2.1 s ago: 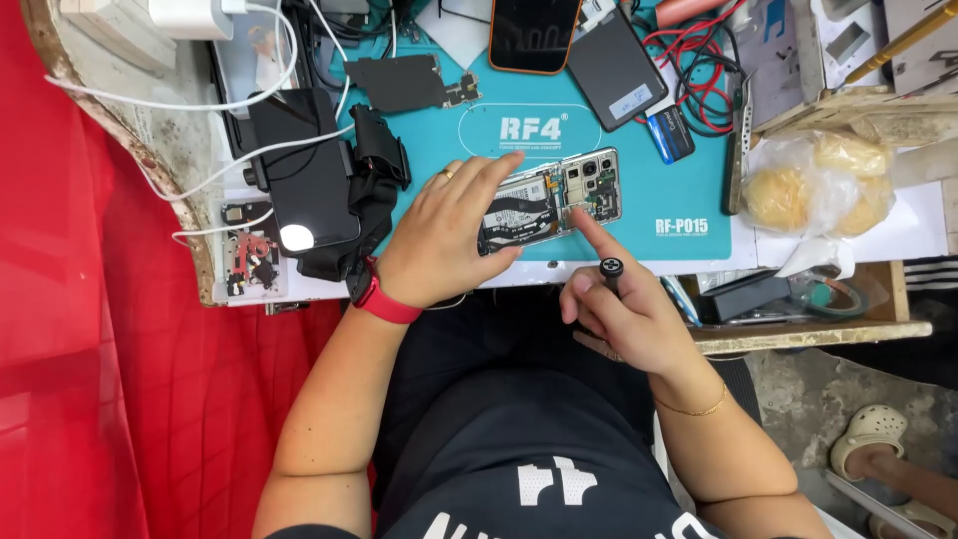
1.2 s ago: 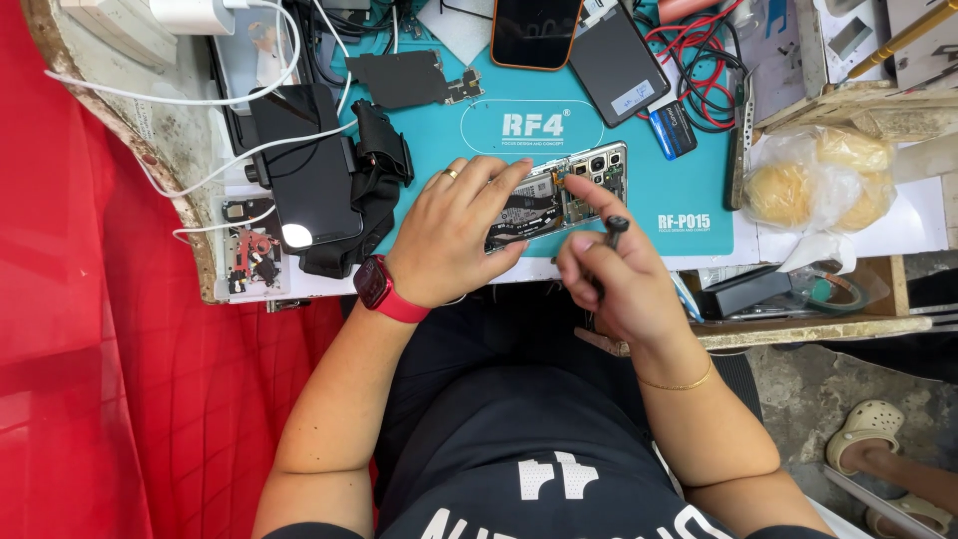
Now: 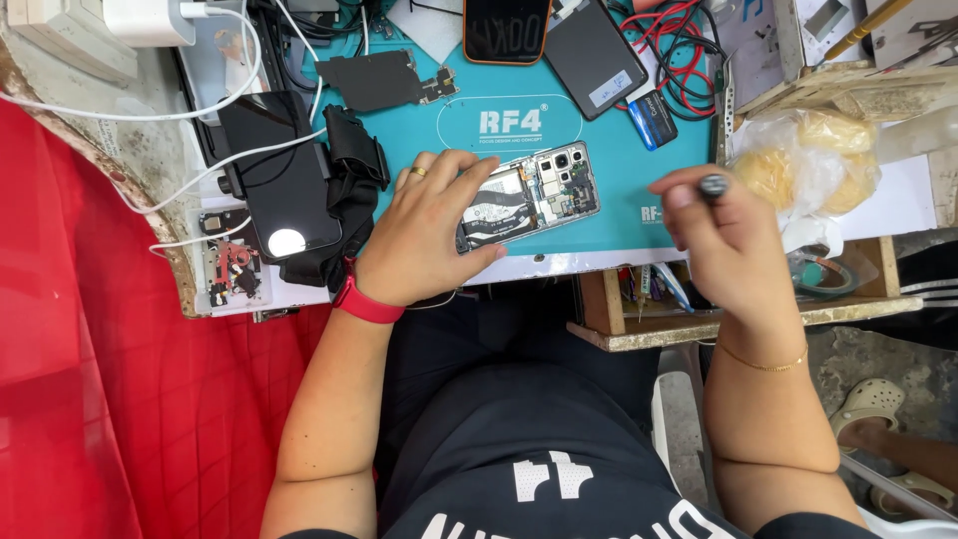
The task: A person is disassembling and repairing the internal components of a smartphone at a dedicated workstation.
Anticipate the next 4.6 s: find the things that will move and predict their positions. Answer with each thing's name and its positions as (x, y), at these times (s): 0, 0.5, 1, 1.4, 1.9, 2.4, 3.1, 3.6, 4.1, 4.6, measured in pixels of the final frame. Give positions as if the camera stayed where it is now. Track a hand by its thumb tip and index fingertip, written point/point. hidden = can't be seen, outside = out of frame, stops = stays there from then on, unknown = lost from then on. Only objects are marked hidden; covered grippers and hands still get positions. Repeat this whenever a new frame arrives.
black precision screwdriver: (707, 195) (623, 233) (582, 241) (586, 243) (647, 189) (645, 221) (557, 248) (564, 227) (587, 201) (566, 259)
left hand: (504, 251)/(498, 162) (490, 242)/(506, 163) (491, 243)/(505, 161) (490, 243)/(503, 164) (487, 235)/(503, 164) (493, 247)/(498, 165) stops
right hand: (678, 189)/(656, 195) (612, 225)/(592, 219) (590, 242)/(570, 220) (595, 244)/(577, 221) (624, 189)/(608, 187) (626, 220)/(604, 213) (569, 254)/(550, 224) (562, 233)/(557, 218) (578, 210)/(571, 205) (579, 260)/(559, 235)

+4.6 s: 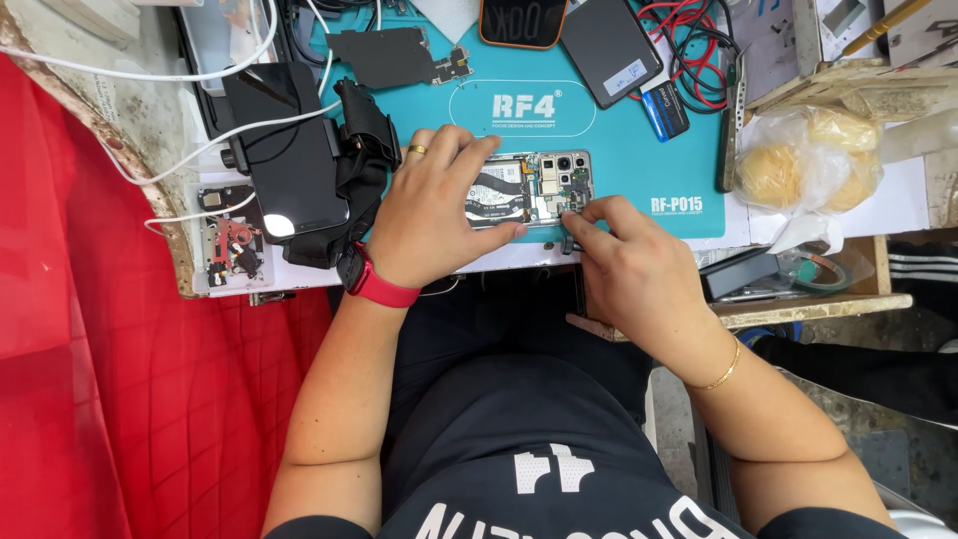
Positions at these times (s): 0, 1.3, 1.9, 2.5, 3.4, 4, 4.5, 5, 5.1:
black precision screwdriver: (575, 246) (592, 219) (577, 181) (677, 93) (700, 95) (700, 95) hidden hidden hidden
smartphone in orange case: (522, 18) (522, 18) (522, 18) outside outside outside outside stops
left hand: (507, 229)/(497, 148) (507, 239)/(513, 148) (510, 238)/(511, 147) outside outside stops
right hand: (588, 247)/(569, 221) (600, 215)/(576, 204) (569, 189)/(567, 180) (689, 123)/(691, 58) (532, 25)/outside outside outside outside outside

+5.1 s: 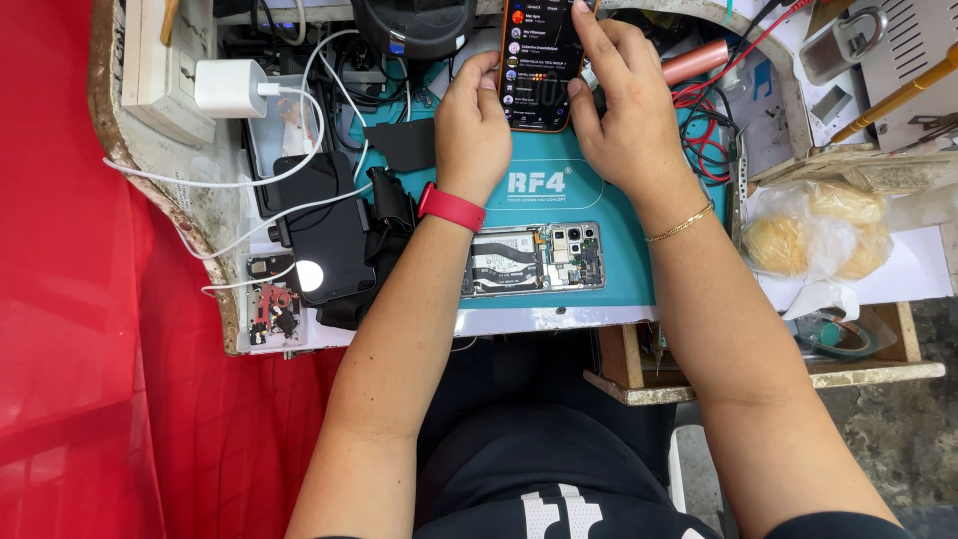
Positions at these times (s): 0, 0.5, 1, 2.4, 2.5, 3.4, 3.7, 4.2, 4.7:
left hand: (484, 78)/(504, 56) (483, 80)/(503, 57) (484, 80)/(504, 56) (485, 80)/(502, 50) (486, 81)/(495, 35) (492, 91)/(495, 30) (493, 91)/(496, 29) (492, 88)/(497, 32) (486, 86)/(489, 34)
right hand: (579, 82)/(580, 6) (587, 79)/outside (590, 75)/(581, 9) (602, 71)/(604, 9) (605, 67)/(596, 19) (596, 72)/(587, 24) (598, 73)/(586, 23) (600, 72)/(586, 21) (586, 80)/(570, 16)

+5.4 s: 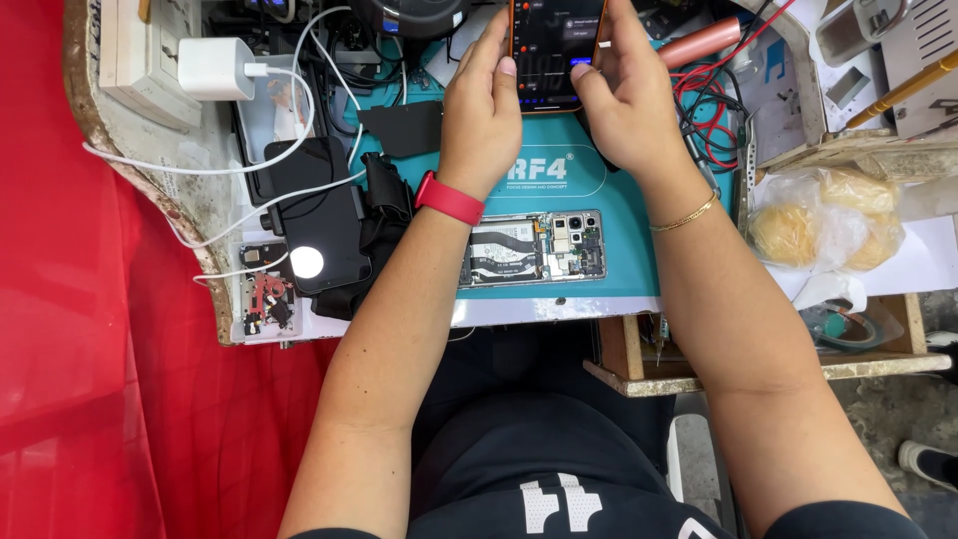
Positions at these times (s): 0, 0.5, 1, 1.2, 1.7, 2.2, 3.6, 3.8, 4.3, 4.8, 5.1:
left hand: (504, 59)/(509, 9) (516, 92)/outside (527, 87)/outside (535, 73)/outside (519, 79)/outside (529, 64)/outside (527, 71)/outside (528, 62)/outside (510, 87)/outside stops
right hand: (578, 68)/outside (564, 98)/(593, 21) (578, 85)/(591, 2) (579, 80)/outside (574, 77)/outside (557, 89)/(586, 4) (578, 64)/outside (571, 75)/outside (556, 90)/(587, 4) (584, 57)/(580, 5) (578, 78)/(566, 22)

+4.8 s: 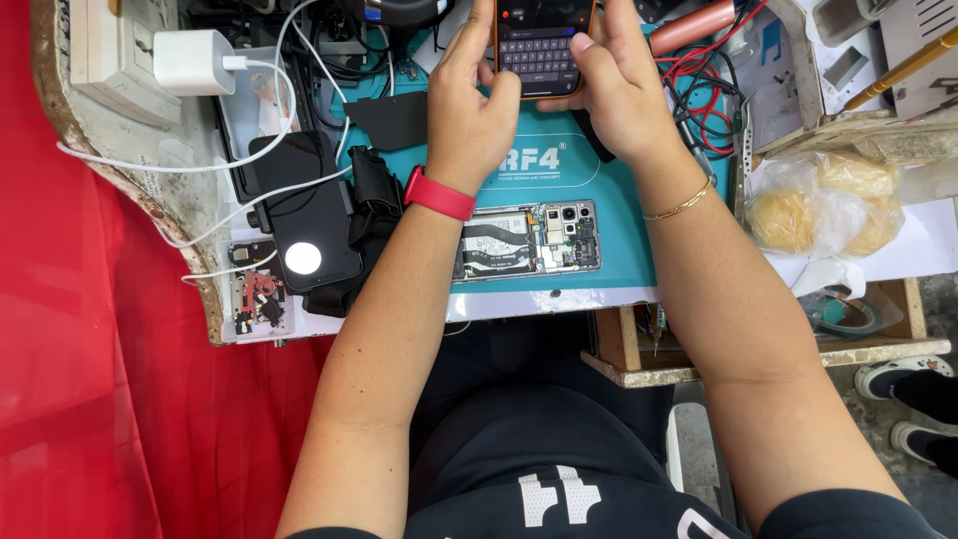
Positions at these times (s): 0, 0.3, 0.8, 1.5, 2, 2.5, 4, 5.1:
black precision screwdriver: (696, 154) (696, 154) (696, 154) (696, 154) (719, 158) (665, 254) (612, 280) (572, 252)
smartphone in orange case: (542, 28) (534, 32) (529, 34) (527, 57) stops
left hand: (497, 77)/outside (493, 72)/outside (490, 72)/outside (570, 177)/(586, 157) (534, 272)/(539, 239) (537, 294)/(536, 212) (528, 285)/(532, 208) (527, 286)/(534, 206)
right hand: (574, 43)/outside (568, 65)/(554, 6) (585, 52)/(565, 28) (746, 208)/(752, 175) (725, 183)/(736, 159) (649, 262)/(629, 261) (617, 253)/(594, 258) (603, 233)/(569, 248)

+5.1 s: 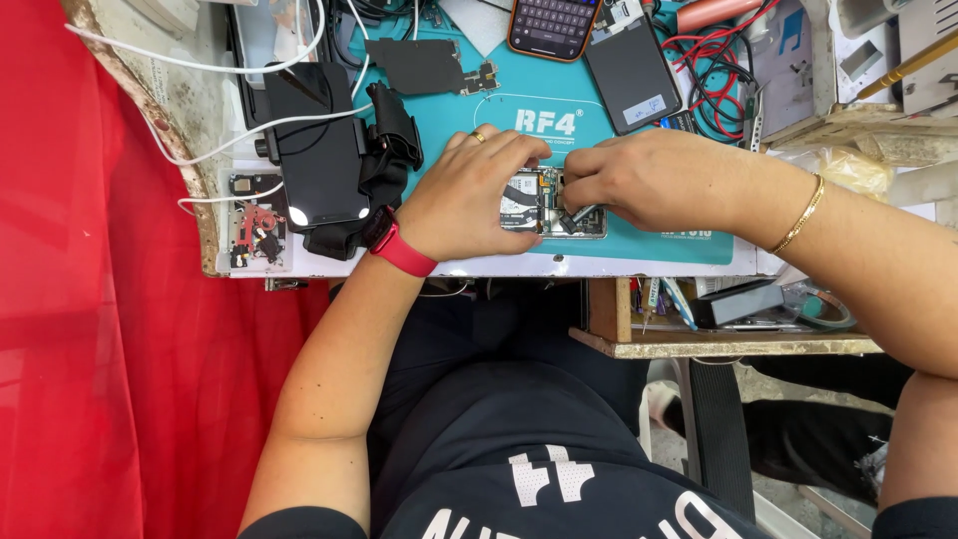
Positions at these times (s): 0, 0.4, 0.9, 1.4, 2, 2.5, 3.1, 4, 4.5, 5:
opened smartphone with exposed internals: (539, 202) (539, 201) (538, 203) (536, 203) (543, 201) (556, 192) (552, 191) (550, 194) stops
black precision screwdriver: (578, 217) (615, 222) (615, 249) (577, 233) (680, 150) (688, 173) (677, 159) (711, 140) (681, 158) (654, 160)
left hand: (533, 242)/(550, 160) (535, 244)/(550, 161) (532, 245)/(550, 163) (533, 246)/(549, 161) (548, 253)/(557, 164) (539, 227)/(576, 148) (536, 227)/(567, 152) (547, 229)/(548, 153) (548, 242)/(557, 174) (537, 239)/(557, 169)
right hand: (612, 198)/(577, 210) (639, 209)/(604, 218) (611, 211)/(600, 227) (604, 201)/(574, 228) (669, 165)/(687, 152) (688, 187)/(701, 151) (670, 195)/(674, 171) (704, 135)/(779, 81) (654, 167)/(704, 122) (627, 168)/(669, 135)

